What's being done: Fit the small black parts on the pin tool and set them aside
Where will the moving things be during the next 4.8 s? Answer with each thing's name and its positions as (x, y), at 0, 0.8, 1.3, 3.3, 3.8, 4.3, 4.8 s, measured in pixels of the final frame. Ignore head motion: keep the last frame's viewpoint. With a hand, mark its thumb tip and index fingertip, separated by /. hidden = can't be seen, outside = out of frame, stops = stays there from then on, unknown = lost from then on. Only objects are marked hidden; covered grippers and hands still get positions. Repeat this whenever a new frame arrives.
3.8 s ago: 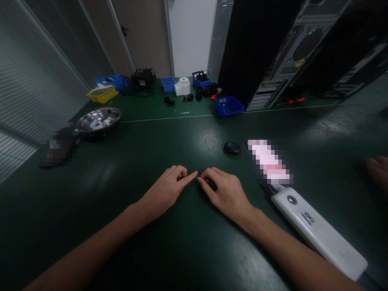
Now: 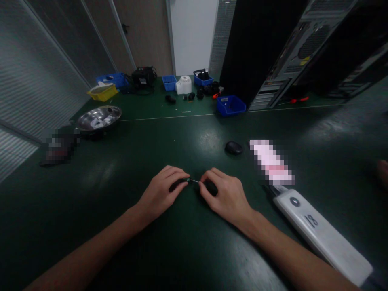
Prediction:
small black part: (186, 180) (191, 188) (183, 180) hidden hidden hidden hidden
left hand: (185, 184)/(191, 177) (186, 189)/(194, 185) (186, 189)/(199, 177) unknown

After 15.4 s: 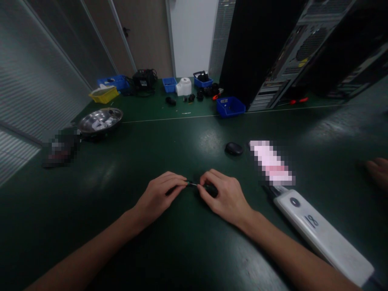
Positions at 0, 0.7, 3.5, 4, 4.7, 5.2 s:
small black part: hidden hidden hidden hidden (164, 173) (191, 176)

